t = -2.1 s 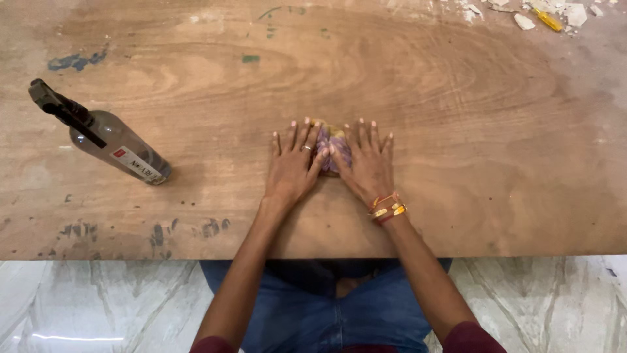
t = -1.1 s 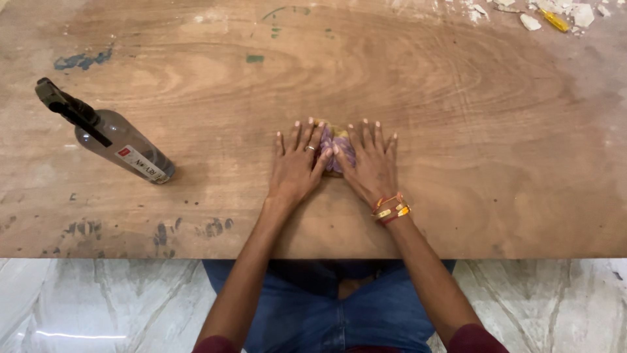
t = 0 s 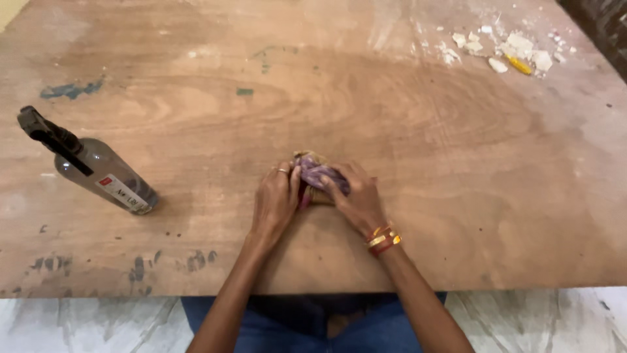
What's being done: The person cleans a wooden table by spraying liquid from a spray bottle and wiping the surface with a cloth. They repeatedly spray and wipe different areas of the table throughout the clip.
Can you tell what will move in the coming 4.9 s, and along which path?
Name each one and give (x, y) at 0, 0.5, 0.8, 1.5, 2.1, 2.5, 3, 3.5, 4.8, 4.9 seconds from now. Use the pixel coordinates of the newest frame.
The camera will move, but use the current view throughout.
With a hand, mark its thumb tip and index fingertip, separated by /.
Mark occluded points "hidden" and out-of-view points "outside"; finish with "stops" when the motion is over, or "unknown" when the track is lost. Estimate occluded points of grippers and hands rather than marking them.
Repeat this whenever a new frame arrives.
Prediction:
yellow and purple cloth: (316, 176) (336, 167) (332, 166) (327, 177) (342, 171) (338, 170) (336, 173) (316, 168) (350, 152) (349, 149)
left hand: (296, 170)/(292, 170) (330, 172)/(311, 144) (322, 154)/(310, 145) (280, 182)/(291, 141) (311, 155)/(313, 151) (279, 156)/(303, 148) (304, 173)/(284, 147) (294, 158)/(249, 139) (141, 164)/(7, 174) (114, 165)/outside
right hand: (325, 181)/(331, 166) (374, 153)/(343, 146) (361, 165)/(344, 160) (382, 132)/(362, 144) (384, 147)/(373, 132) (388, 145)/(376, 130) (390, 157)/(405, 138) (366, 143)/(382, 126) (366, 140)/(354, 129) (365, 140)/(354, 128)

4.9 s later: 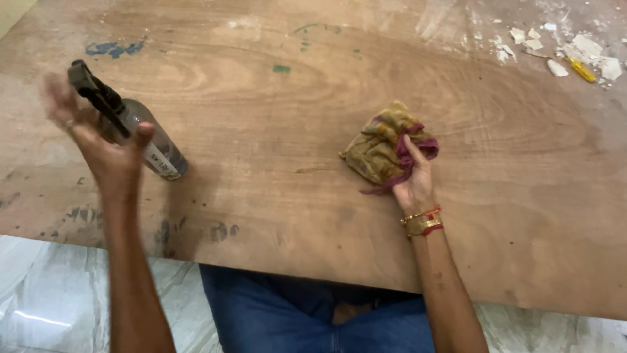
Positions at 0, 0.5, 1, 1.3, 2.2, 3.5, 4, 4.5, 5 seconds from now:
yellow and purple cloth: (388, 146) (384, 152) (399, 149) (396, 152) (408, 150) (421, 148) (428, 146) (438, 144) (433, 122)
spray bottle with black trigger: (128, 124) (223, 139) (271, 156) (287, 167) (323, 179) (312, 173) (301, 172) (238, 142) (248, 116)
left hand: (160, 133)/(60, 92) (245, 153)/(225, 126) (306, 156)/(284, 81) (332, 167)/(318, 134) (367, 169)/(342, 166) (351, 163)/(335, 165) (342, 155)/(324, 164) (240, 92)/(252, 96) (258, 64)/(260, 56)
right hand: (408, 139)/(397, 125) (406, 143)/(392, 130) (423, 141)/(407, 126) (420, 142)/(405, 128) (432, 140)/(414, 125) (449, 141)/(436, 123) (456, 140)/(444, 122) (470, 138)/(457, 119) (430, 130)/(436, 110)

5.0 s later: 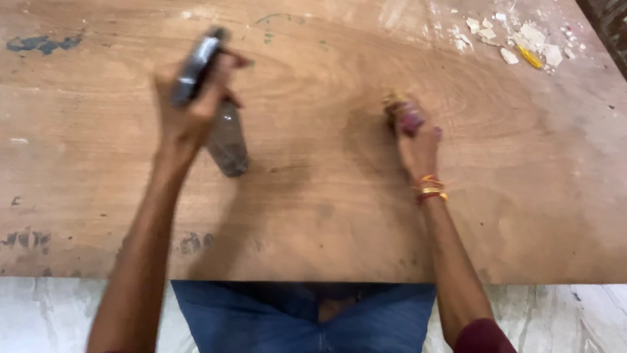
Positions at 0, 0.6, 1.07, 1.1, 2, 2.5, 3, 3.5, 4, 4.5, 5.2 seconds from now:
yellow and purple cloth: (404, 114) (388, 135) (384, 128) (376, 124) (331, 106) (438, 114) (345, 112) (482, 141) (350, 133) (440, 129) (410, 128)
spray bottle with black trigger: (218, 113) (272, 124) (265, 111) (262, 108) (255, 103) (256, 104) (254, 104) (256, 105) (253, 105) (252, 105) (194, 102)
left hand: (224, 57)/(227, 48) (314, 141)/(264, 83) (284, 155)/(258, 119) (283, 153)/(256, 116) (284, 145)/(257, 117) (285, 145)/(256, 113) (285, 145)/(259, 120) (286, 147)/(260, 122) (283, 147)/(257, 122) (281, 146)/(258, 122) (232, 142)/(214, 123)
right hand: (401, 122)/(406, 102) (343, 147)/(378, 110) (344, 125)/(366, 101) (341, 124)/(361, 101) (309, 123)/(312, 100) (433, 128)/(423, 109) (329, 128)/(333, 111) (468, 150)/(468, 129) (344, 164)/(335, 124) (418, 136)/(429, 116) (403, 149)/(402, 116)

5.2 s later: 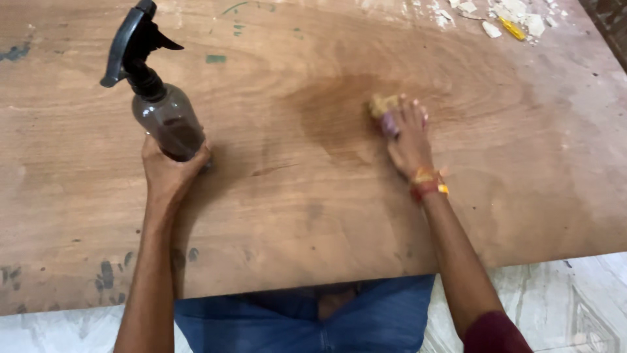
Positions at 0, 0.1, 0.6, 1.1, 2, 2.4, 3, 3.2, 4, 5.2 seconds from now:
yellow and purple cloth: (396, 114) (395, 99) (307, 122) (313, 85) (271, 91) (282, 139) (242, 136) (301, 145) (307, 144) (345, 98)
spray bottle with black trigger: (160, 102) (152, 102) (156, 100) (157, 102) (156, 104) (153, 103) (152, 102) (158, 101) (188, 104) (190, 103)
left hand: (208, 144)/(186, 124) (202, 142)/(180, 122) (202, 142)/(181, 122) (201, 143)/(180, 125) (201, 144)/(178, 126) (199, 143)/(178, 125) (200, 142)/(178, 123) (204, 143)/(185, 124) (226, 149)/(208, 126) (233, 144)/(221, 133)
right hand: (390, 136)/(387, 102) (378, 111)/(384, 84) (317, 153)/(294, 120) (295, 95)/(295, 66) (254, 109)/(245, 77) (292, 161)/(269, 136) (245, 164)/(221, 133) (314, 165)/(287, 141) (321, 169)/(292, 138) (329, 118)/(330, 82)

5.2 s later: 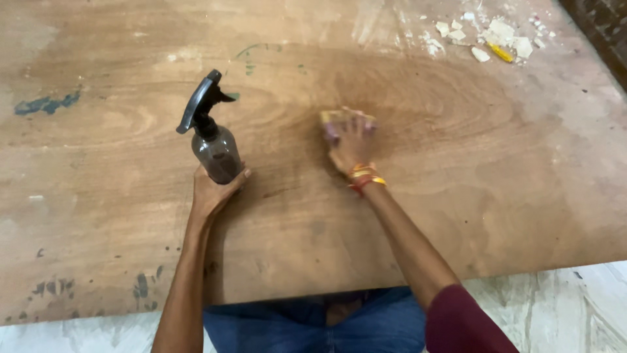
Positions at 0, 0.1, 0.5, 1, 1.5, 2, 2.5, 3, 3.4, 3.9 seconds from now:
yellow and purple cloth: (348, 126) (326, 134) (397, 147) (315, 158) (403, 124) (290, 126) (424, 116) (267, 131) (415, 133) (294, 166)
right hand: (334, 144)/(333, 112) (321, 154)/(314, 122) (390, 172)/(390, 137) (324, 188)/(304, 153) (385, 131)/(396, 110) (289, 140)/(279, 120) (403, 122)/(416, 102) (266, 150)/(253, 124) (405, 144)/(406, 120) (290, 202)/(284, 160)

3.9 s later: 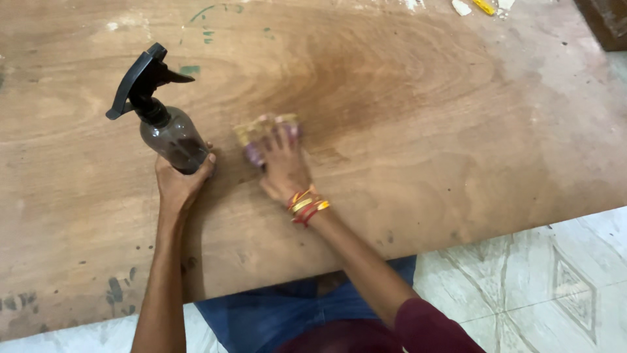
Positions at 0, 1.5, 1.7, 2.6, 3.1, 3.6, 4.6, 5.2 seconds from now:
yellow and purple cloth: (268, 137) (317, 74) (239, 99) (268, 85) (338, 113) (312, 137) (400, 113) (302, 114)
spray bottle with black trigger: (164, 124) (176, 127) (176, 128) (174, 120) (172, 123) (166, 122) (175, 122) (158, 121)
left hand: (212, 156)/(199, 141) (216, 158)/(202, 144) (216, 158)/(204, 144) (214, 153)/(200, 140) (213, 156)/(199, 140) (210, 154)/(200, 141) (198, 151)/(149, 97) (177, 72)/(180, 66)
right hand: (268, 177)/(256, 132) (302, 93)/(302, 64) (236, 118)/(228, 89) (255, 97)/(252, 78) (324, 128)/(322, 97) (318, 170)/(299, 136) (392, 136)/(389, 102) (308, 138)/(295, 106)

